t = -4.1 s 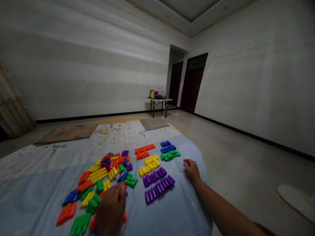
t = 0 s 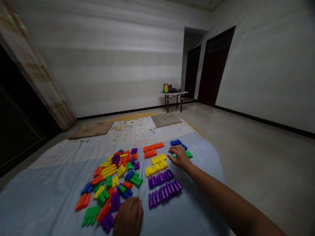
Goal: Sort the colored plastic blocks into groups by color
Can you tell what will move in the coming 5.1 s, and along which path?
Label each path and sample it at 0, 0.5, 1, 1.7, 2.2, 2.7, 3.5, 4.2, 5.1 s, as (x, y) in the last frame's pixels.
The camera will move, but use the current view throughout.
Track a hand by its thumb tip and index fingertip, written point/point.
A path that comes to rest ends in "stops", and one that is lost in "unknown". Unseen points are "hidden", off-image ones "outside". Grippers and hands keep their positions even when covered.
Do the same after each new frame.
green plastic block: (136, 182) (136, 182) (136, 182) (138, 183) (161, 170) (183, 169) (191, 152) stops
left hand: (140, 207)/(141, 203) (140, 207)/(142, 206) (128, 207)/(132, 203) (113, 211)/(119, 206) stops
right hand: (169, 157)/(168, 154) (172, 168)/(171, 170) (172, 166)/(171, 169) (140, 188)/(139, 181) (164, 175)/(162, 168) (182, 172)/(182, 166) (192, 153)/(191, 151) stops

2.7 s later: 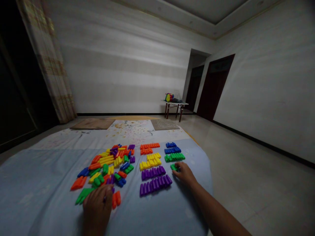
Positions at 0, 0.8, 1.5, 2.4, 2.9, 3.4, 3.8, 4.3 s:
green plastic block: (175, 168) (185, 155) (183, 155) (183, 155) (184, 155) (182, 156) (179, 155) hidden
right hand: (174, 170)/(174, 166) (185, 156)/(185, 154) (185, 155)/(184, 154) (185, 155)/(185, 154) (185, 155)/(186, 154) (183, 156)/(183, 155) (177, 156)/(175, 152) (173, 161)/(169, 158)

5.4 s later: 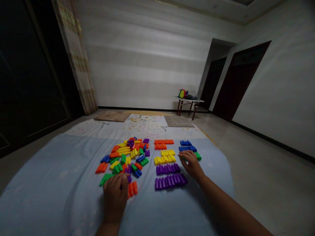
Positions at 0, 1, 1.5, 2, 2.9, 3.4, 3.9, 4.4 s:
orange plastic block: hidden (119, 179) (119, 179) (119, 179) (155, 151) (170, 143) (168, 147) (167, 148)
left hand: (126, 178)/(129, 177) (110, 178)/(113, 171) (109, 180)/(113, 173) (105, 183)/(110, 175) (108, 181)/(114, 175) (109, 179)/(113, 176) stops
right hand: (182, 159)/(179, 156) (186, 163)/(182, 160) (174, 164)/(170, 161) (126, 200)/(123, 184) (155, 151)/(155, 151) (173, 142)/(173, 142) (171, 147)/(171, 146) (169, 149)/(170, 146)

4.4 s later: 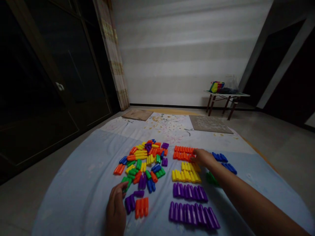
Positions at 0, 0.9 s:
right hand: (193, 159)/(194, 156) (159, 170)/(152, 166)

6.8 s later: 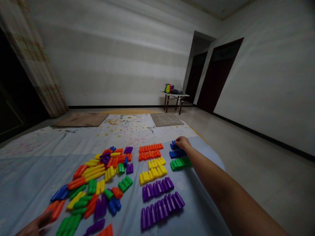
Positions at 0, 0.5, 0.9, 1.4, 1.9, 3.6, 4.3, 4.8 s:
blue plastic block: (175, 142) (175, 143) (176, 143) (180, 146) stops
green plastic block: (125, 184) (125, 184) (125, 184) (125, 184) (126, 182) (125, 188) (177, 159) (177, 159)
right hand: (176, 143)/(176, 142) (174, 143)/(175, 142) (175, 140)/(175, 139) (134, 179)/(128, 175) (127, 187)/(127, 185) (127, 197)/(123, 184) (180, 164)/(174, 155) (181, 166)/(175, 157)

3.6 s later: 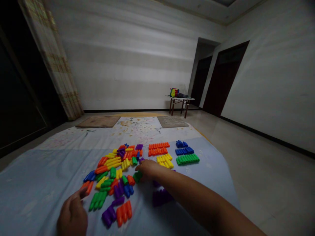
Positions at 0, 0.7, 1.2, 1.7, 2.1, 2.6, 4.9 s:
green plastic block: (138, 176) (182, 154) (182, 155) (183, 158) stops
green plastic block: (107, 183) (107, 183) (107, 183) (107, 183) (106, 189) hidden (190, 171)
right hand: (140, 182)/(136, 173) (184, 159)/(179, 151) (185, 161)/(180, 154) (150, 178)/(145, 170) (102, 207)/(98, 193) (118, 208)/(114, 194) (194, 176)/(187, 165)

